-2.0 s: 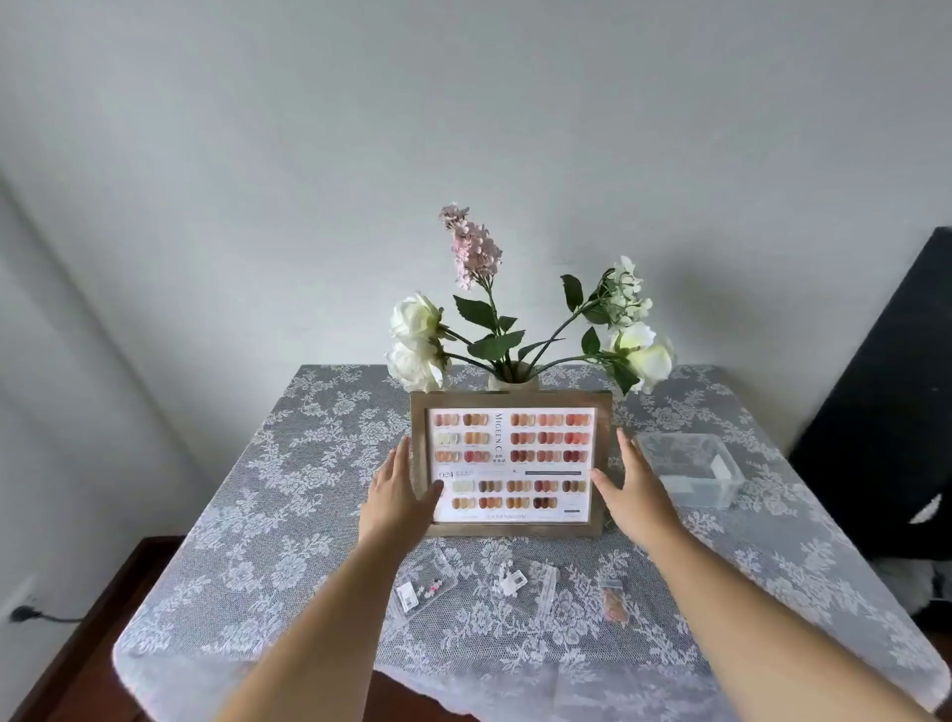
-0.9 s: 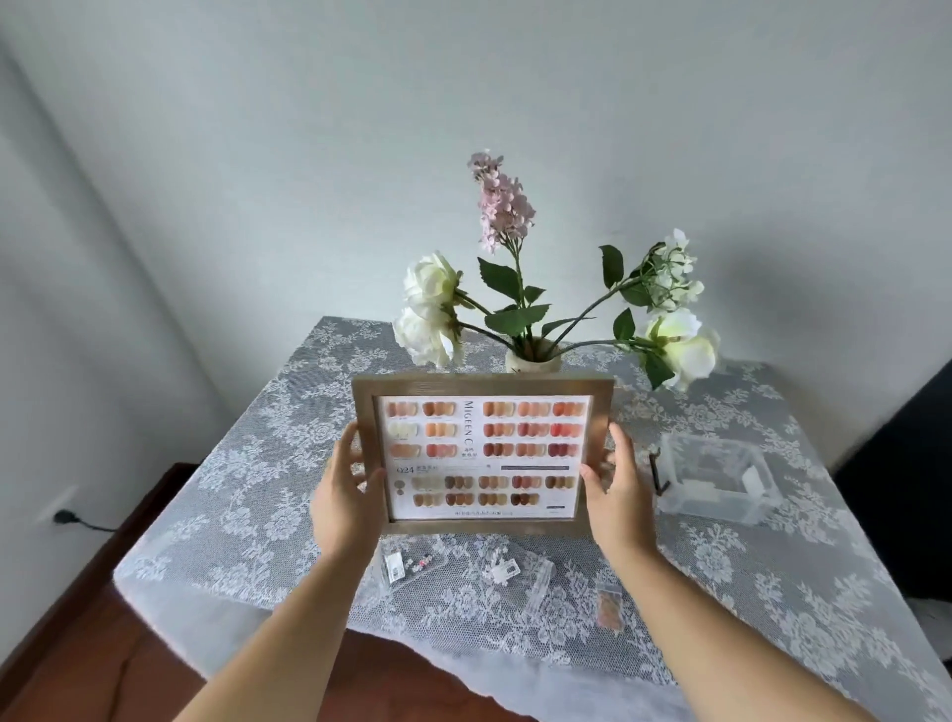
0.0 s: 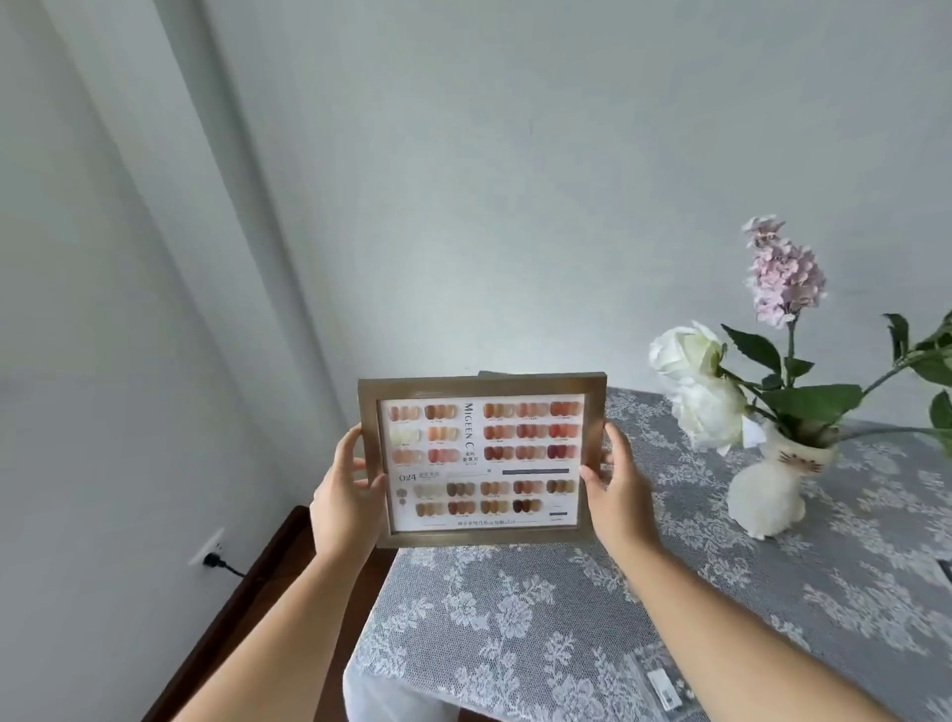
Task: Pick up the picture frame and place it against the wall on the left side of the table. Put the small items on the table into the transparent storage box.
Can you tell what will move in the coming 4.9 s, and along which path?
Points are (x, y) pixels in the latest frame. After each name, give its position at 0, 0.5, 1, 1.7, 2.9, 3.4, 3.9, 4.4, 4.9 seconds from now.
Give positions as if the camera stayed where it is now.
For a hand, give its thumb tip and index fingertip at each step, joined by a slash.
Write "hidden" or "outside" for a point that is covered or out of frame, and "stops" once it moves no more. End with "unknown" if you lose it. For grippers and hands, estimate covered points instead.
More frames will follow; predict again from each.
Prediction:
framed nail color chart: (482, 460) (516, 394) (539, 355) (550, 363) (541, 357) stops
clear bag of pink and dark charms: (665, 683) (665, 683) (665, 683) (665, 683) (665, 683) (665, 683) (651, 681) (799, 626) outside
clear bag of white charms: (807, 706) (807, 706) (807, 706) (807, 706) (807, 706) (807, 706) (805, 709) outside outside
left hand: (385, 471)/(364, 425) (440, 396)/(433, 359) (474, 356)/(471, 325) (485, 360)/(479, 332) (615, 524)/(606, 472) (703, 693)/(726, 620) (698, 674)/(706, 656) (819, 577)/(822, 575) (945, 576)/(949, 581)
right hand: (585, 471)/(606, 422) (593, 406)/(613, 372) (602, 368)/(622, 342) (614, 379)/(635, 353) (714, 564)/(717, 515) outside/(846, 657) (827, 721)/(823, 696) outside outside

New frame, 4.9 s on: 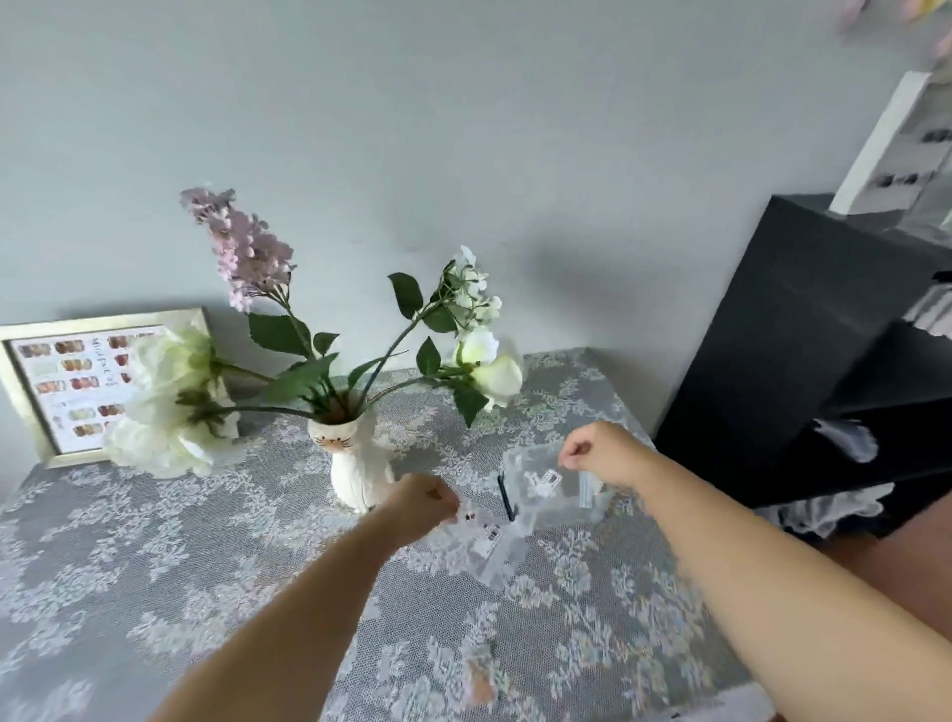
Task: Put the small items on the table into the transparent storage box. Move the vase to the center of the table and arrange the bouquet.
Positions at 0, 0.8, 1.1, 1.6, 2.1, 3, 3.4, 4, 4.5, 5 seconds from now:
clear bag of pink and dark charms: (483, 542) (509, 482) (538, 467) (543, 485) hidden hidden hidden hidden hidden hidden
tiny bag of peach charms: (478, 676) (478, 676) (478, 676) (478, 676) (478, 674) (536, 483) (535, 493) hidden hidden hidden
left hand: (452, 507)/(455, 510) (482, 490)/(481, 481) (515, 465)/(516, 457) (517, 477)/(518, 467) (492, 678)/(494, 623) (525, 478)/(523, 473) (538, 479)/(534, 463) (426, 511)/(409, 488) (359, 506)/(332, 465) (357, 498)/(344, 464)
right hand: (565, 461)/(562, 464) (567, 458)/(560, 443) (594, 505)/(571, 428) (583, 500)/(564, 423) (567, 520)/(537, 443) (574, 509)/(553, 433) (576, 509)/(553, 434) (476, 502)/(471, 464) (375, 494)/(389, 441) (358, 492)/(379, 447)

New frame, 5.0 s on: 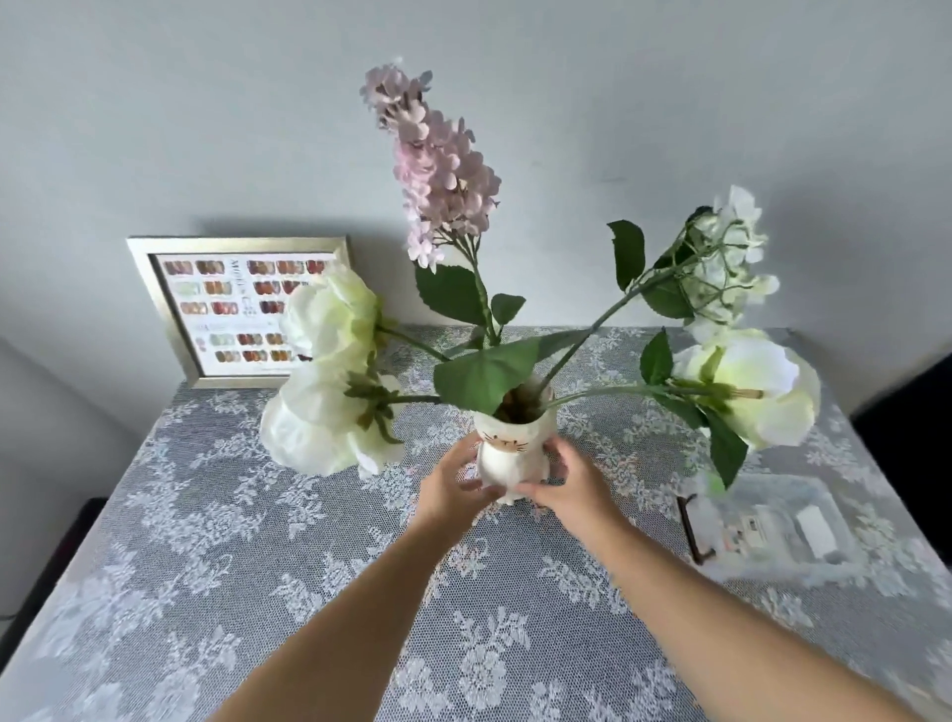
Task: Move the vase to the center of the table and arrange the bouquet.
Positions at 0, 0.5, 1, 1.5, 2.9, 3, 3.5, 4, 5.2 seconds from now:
white cat-shaped vase: (513, 451) (512, 373) (508, 329) (506, 330) (519, 334) stops
white rose stem: (327, 421) (349, 330) (369, 276) (379, 298) (405, 261) (404, 263) (435, 254) (538, 253) (500, 235)
white rose stem: (330, 316) (347, 236) (369, 186) (368, 208) (355, 140) stops
white rose stem: (753, 387) (722, 286) (698, 255) (693, 266) (678, 226) (672, 239) (665, 253) (672, 239) (547, 227)
white hydrangea sprig: (727, 260) (697, 179) (694, 156) (688, 167) (721, 138) stops
pink lilac sprig: (436, 165) (434, 93) (441, 71) (438, 89) (458, 50) stops
left hand: (506, 496)/(489, 448) (507, 417)/(487, 368) (503, 364)/(485, 323) (501, 368)/(482, 326) (450, 280)/(414, 219) (441, 312)/(400, 236) (427, 284)/(428, 233) (510, 273)/(507, 227) (491, 261)/(477, 216)
right hand: (510, 491)/(533, 436) (508, 414)/(528, 367) (505, 362)/(519, 323) (505, 363)/(515, 320) (632, 239)/(641, 210) (630, 264)/(642, 228) (623, 263)/(646, 234) (654, 255)/(683, 225) (548, 259)/(540, 213)

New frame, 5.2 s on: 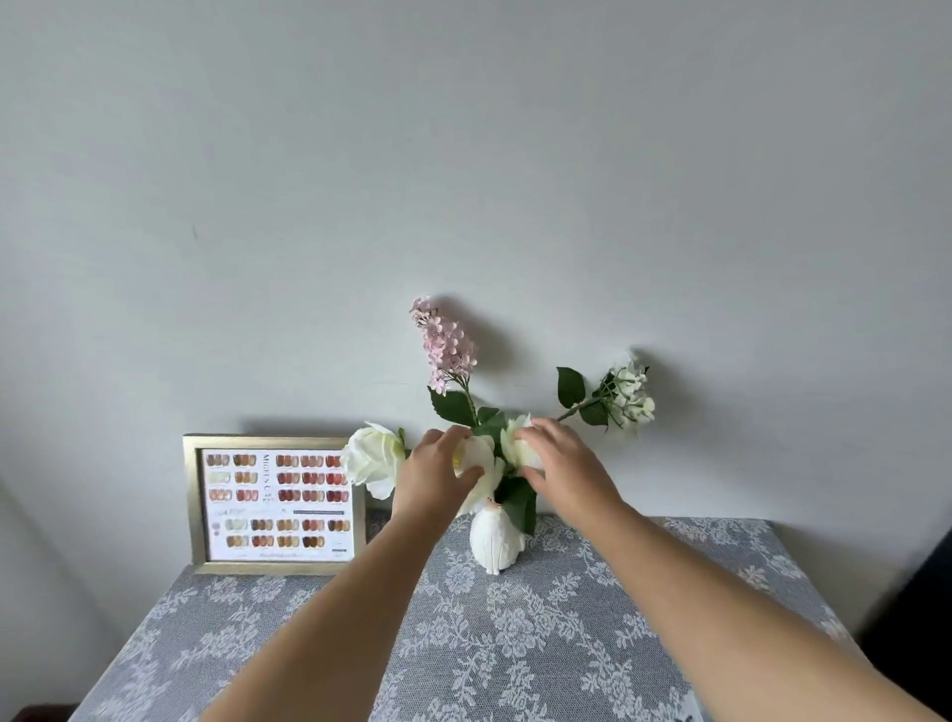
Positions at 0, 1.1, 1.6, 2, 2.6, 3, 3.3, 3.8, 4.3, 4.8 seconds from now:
white rose stem: (476, 470) (474, 500) stops
white rose stem: (373, 457) (373, 457) (373, 453) (376, 454) (463, 411) (494, 422) (495, 433) (499, 429) (506, 414) (501, 422)
white rose stem: (522, 444) (521, 477) (525, 479) (522, 477) (518, 481) (522, 478) (521, 480) (535, 478) (548, 477) (548, 477)
white hydrangea sprig: (628, 396) (628, 396) (628, 396) (628, 396) (628, 396) (628, 396) (628, 396) (628, 396) (633, 395) (577, 358)
left hand: (478, 468)/(468, 432) (470, 492)/(471, 464) (399, 449)/(366, 411) (398, 453)/(377, 430) (468, 431)/(454, 399) (495, 449)/(472, 422) (512, 481)/(476, 417) (530, 481)/(474, 413) stops
right hand: (524, 468)/(516, 432) (523, 480)/(521, 441) (530, 471)/(524, 438) (531, 470)/(522, 442) (521, 465)/(514, 436) (523, 463)/(515, 435) (529, 464)/(521, 433) (536, 450)/(531, 426) (607, 408)/(638, 396) (569, 391)/(579, 366)

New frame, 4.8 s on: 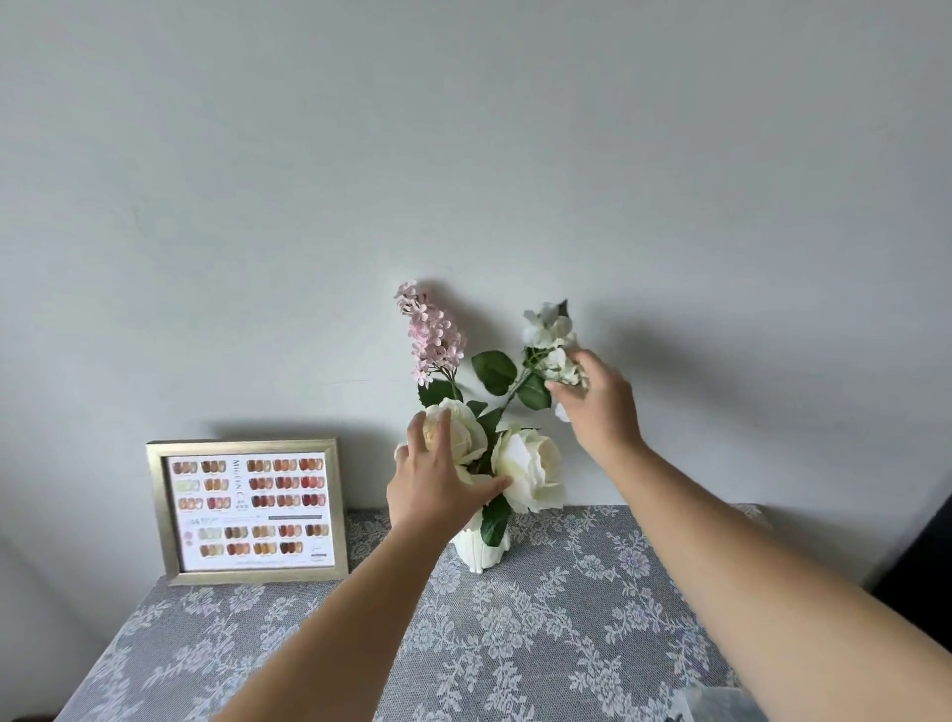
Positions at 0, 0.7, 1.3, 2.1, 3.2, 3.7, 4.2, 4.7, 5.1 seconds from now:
white rose stem: (457, 432) (446, 456) (439, 453) (429, 460) (434, 442) (429, 440) (430, 442) stops
white hydrangea sprig: (553, 350) (475, 418) (477, 421) (467, 465) (480, 461) stops
pink lilac sprig: (433, 333) (433, 333) (433, 333) (433, 333) (433, 333) (430, 335) (448, 351) (445, 375) (443, 389)
left hand: (510, 478)/(446, 405) (489, 482)/(442, 420) (484, 495)/(433, 412) (476, 515)/(426, 425) (478, 456)/(438, 420) (470, 452)/(422, 420) (469, 449)/(420, 417) (458, 455)/(421, 416) (458, 455)/(419, 416)
right hand: (548, 384)/(559, 356) (495, 465)/(492, 436) (487, 460)/(499, 418) (496, 456)/(471, 420) (512, 429)/(497, 399) (446, 387)/(454, 387) (459, 406)/(467, 401) (478, 425)/(470, 420) (480, 425)/(471, 418)

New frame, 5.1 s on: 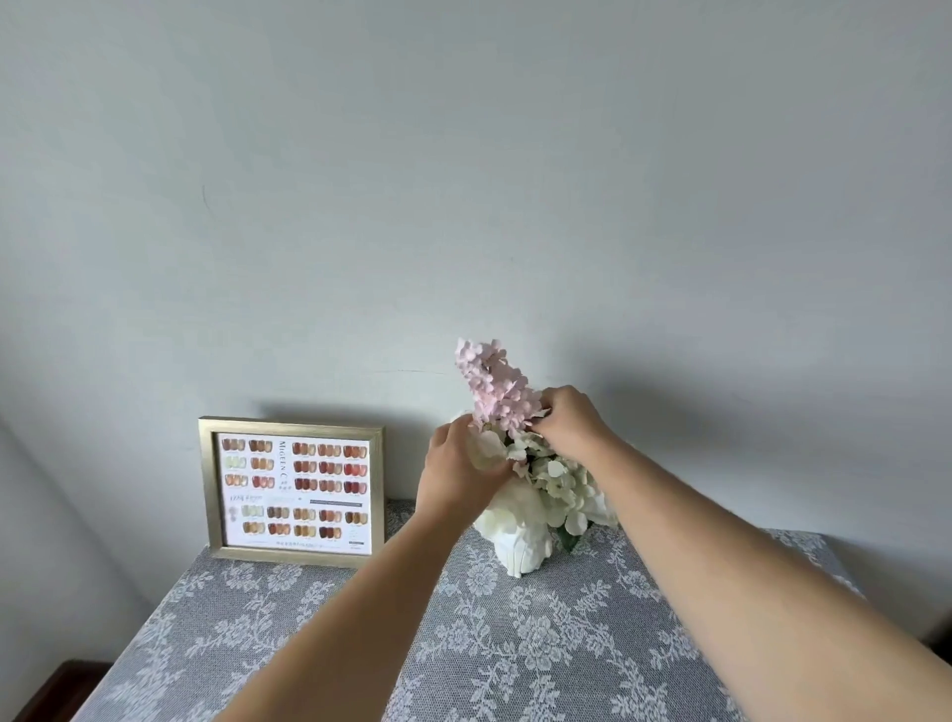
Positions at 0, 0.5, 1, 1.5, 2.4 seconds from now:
white rose stem: (485, 447) (481, 449) (478, 447) (469, 461) (459, 459)
white rose stem: (599, 503) (599, 503) (599, 503) (615, 469) (612, 484)
white hydrangea sprig: (561, 484) (561, 484) (561, 484) (532, 459) (540, 460)
left hand: (510, 458)/(471, 413) (533, 473)/(470, 417) (528, 468)/(460, 408) (522, 514)/(470, 431) (514, 520)/(462, 438)
right hand: (532, 427)/(523, 419) (511, 421)/(516, 422) (520, 409)/(522, 411) (544, 472)/(551, 426) (589, 477)/(644, 442)

